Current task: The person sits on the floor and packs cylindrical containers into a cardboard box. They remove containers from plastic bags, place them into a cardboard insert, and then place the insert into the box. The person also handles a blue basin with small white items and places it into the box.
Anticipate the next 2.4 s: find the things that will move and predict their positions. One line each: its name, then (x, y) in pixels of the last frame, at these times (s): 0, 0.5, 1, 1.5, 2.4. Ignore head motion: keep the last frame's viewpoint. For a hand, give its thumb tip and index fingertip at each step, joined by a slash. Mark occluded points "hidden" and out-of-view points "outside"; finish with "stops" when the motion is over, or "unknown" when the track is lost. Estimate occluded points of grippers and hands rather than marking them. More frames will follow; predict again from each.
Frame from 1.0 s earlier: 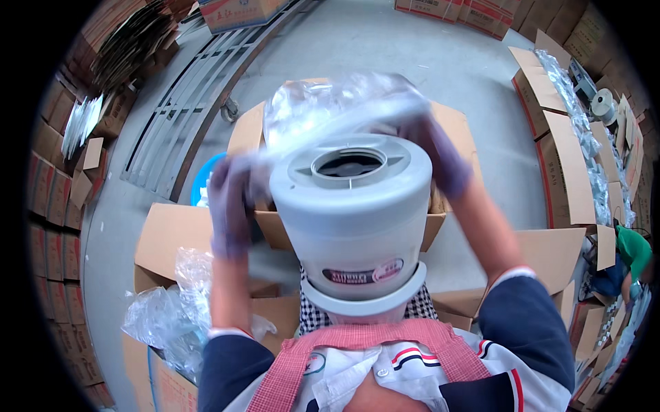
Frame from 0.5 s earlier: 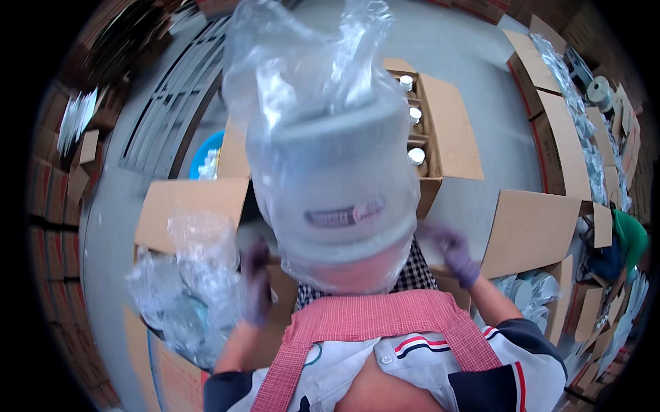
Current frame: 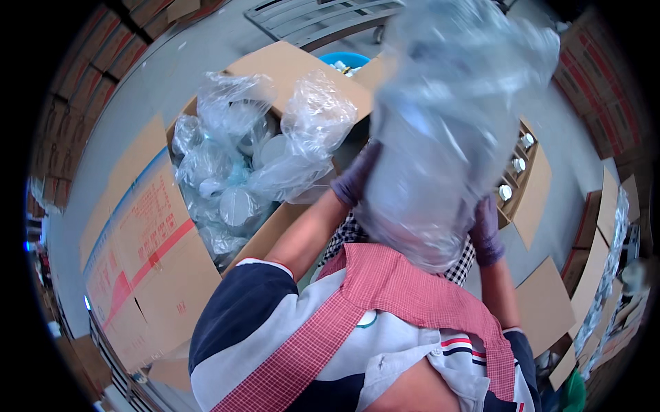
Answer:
grey cylindrical container with label: (433, 173) (186, 124) (221, 107) (224, 95) hidden
clear plastic bag: (459, 82) (205, 71) (224, 102) (221, 92) hidden
grey container wrapped in plastic: hidden hidden (206, 142) (206, 142) (186, 65)
left hand: (389, 161)/(393, 141) (128, 137)/(130, 124) (232, 112)/(228, 94) (160, 132)/(156, 126) (194, 136)/(198, 110)
right hand: (467, 208)/(460, 188) (228, 127)/(232, 112) (241, 112)/(246, 93) (298, 178)/(280, 157) (381, 149)/(383, 124)

